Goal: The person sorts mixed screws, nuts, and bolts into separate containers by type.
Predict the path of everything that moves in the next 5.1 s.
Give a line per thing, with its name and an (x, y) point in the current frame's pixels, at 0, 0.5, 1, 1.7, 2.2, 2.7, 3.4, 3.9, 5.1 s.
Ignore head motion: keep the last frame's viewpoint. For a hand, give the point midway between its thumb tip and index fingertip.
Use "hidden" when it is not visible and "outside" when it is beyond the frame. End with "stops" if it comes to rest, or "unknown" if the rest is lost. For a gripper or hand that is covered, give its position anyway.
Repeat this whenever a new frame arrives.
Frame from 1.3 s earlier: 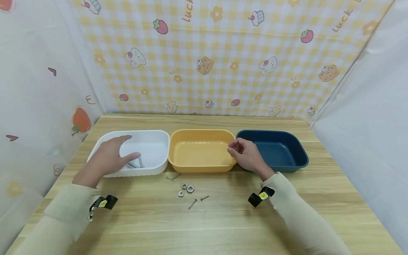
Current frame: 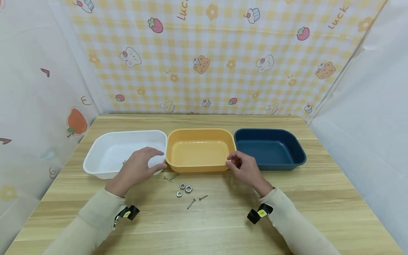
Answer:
large steel hex nut: (188, 188) (188, 188) (188, 188) (188, 188) (188, 188) (188, 189) (185, 183) (186, 172) (197, 149)
left hand: (161, 161) (168, 166) stops
right hand: (225, 163) (216, 181) (204, 193) (188, 188) (184, 191) (184, 192) (182, 185) (181, 174) (195, 148)

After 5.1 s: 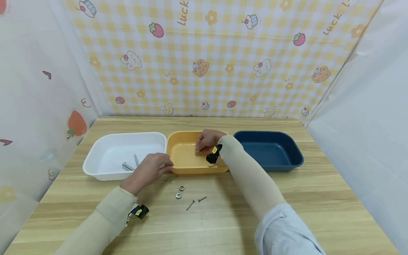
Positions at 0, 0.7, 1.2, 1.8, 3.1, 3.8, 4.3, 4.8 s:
small dark steel hex nut: (182, 188) (182, 188) (182, 188) (182, 188) (182, 188) (186, 188) (186, 187) (184, 179)
right hand: (195, 150) (199, 151) (197, 145) (192, 150) (178, 190) (182, 192) (183, 190) (181, 184)

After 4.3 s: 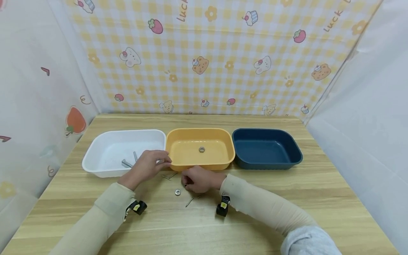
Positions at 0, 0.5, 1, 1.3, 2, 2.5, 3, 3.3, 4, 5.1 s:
small dark steel hex nut: (186, 185) (183, 177) (189, 162) (192, 156) (198, 150) (204, 151) (207, 153) stops
right hand: (182, 187) (181, 181) (186, 163) (190, 157) (197, 152) (202, 151) (204, 152) (204, 153) (197, 147) (177, 184)

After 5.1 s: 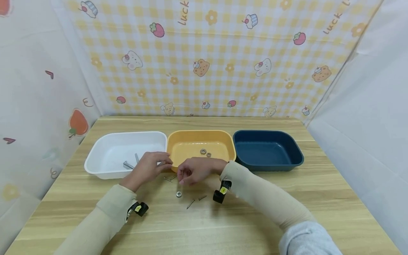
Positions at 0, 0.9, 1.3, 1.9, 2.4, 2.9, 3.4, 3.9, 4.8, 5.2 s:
small shiny silver hex nut: (179, 194) (179, 193) (182, 195) (184, 193) (184, 181) (186, 166) (189, 155) (191, 154) (197, 158) (197, 158)
right hand: (178, 185) (175, 196) (180, 198) (181, 198) (181, 184) (183, 169) (186, 157) (190, 155) (193, 159) (196, 153)

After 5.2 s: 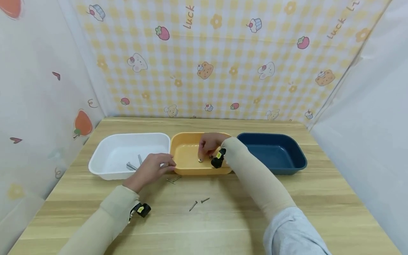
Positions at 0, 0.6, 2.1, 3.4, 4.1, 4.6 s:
thin metal screw: (171, 182) (171, 182) hidden hidden (218, 165) (234, 153)
left hand: (172, 168) (172, 168) (172, 186) (181, 186) (214, 167) (231, 156)
right hand: (199, 155) (234, 128) (301, 153) (300, 155) unknown

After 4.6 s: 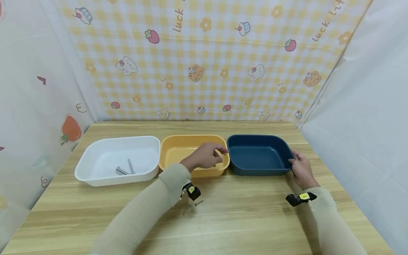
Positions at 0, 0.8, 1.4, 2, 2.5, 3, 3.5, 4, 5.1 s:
thin metal screw: (226, 154) (250, 153) hidden hidden (238, 153) stops
left hand: (223, 157) (250, 155) (246, 164) (251, 159) (236, 148) (200, 165) (168, 181) (167, 188) (168, 191)

